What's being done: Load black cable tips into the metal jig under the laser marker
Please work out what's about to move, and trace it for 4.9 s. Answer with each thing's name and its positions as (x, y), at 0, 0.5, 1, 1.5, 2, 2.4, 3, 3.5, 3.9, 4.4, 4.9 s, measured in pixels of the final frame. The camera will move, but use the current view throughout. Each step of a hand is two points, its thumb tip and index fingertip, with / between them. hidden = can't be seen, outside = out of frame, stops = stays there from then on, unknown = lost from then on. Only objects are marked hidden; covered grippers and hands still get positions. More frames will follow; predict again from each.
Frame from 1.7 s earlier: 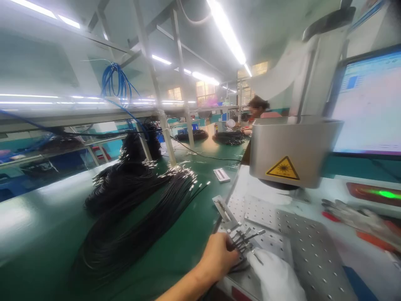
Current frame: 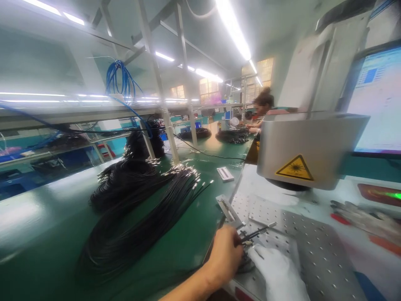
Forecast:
bunch of black cables with metal tips: (243, 247) (246, 249) (241, 249) (225, 250) (229, 253) (230, 252) (234, 257) (234, 258) (235, 258) (227, 256) (230, 256)
left hand: (237, 250)/(240, 247) (239, 252)/(243, 249) (243, 254)/(242, 248) (225, 241)/(225, 243) (231, 247)/(228, 245) (230, 244)/(225, 245) (232, 246)/(230, 252) (230, 246)/(231, 250) (233, 245)/(235, 245) (218, 247)/(221, 253) (215, 261)/(221, 258)
right hand: (260, 266)/(247, 252) (263, 262)/(247, 250) (265, 253)/(248, 244) (265, 255)/(243, 244) (264, 256)/(245, 247) (268, 257)/(246, 246) (269, 256)/(247, 246) (264, 256)/(245, 245) (261, 251)/(243, 243) (262, 255)/(243, 244) (264, 256)/(241, 242)

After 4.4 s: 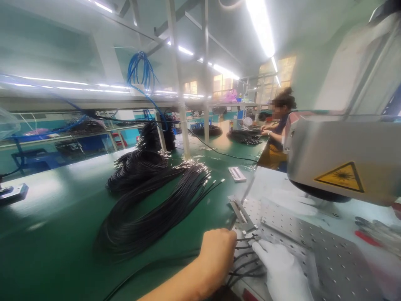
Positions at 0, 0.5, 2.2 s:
bunch of black cables with metal tips: (237, 256) (240, 256) (242, 247)
left hand: (229, 245)/(231, 251) (225, 258)/(231, 256) (265, 275)/(273, 269)
right hand: (275, 260)/(253, 246) (276, 261)/(251, 243) (305, 269)/(282, 248)

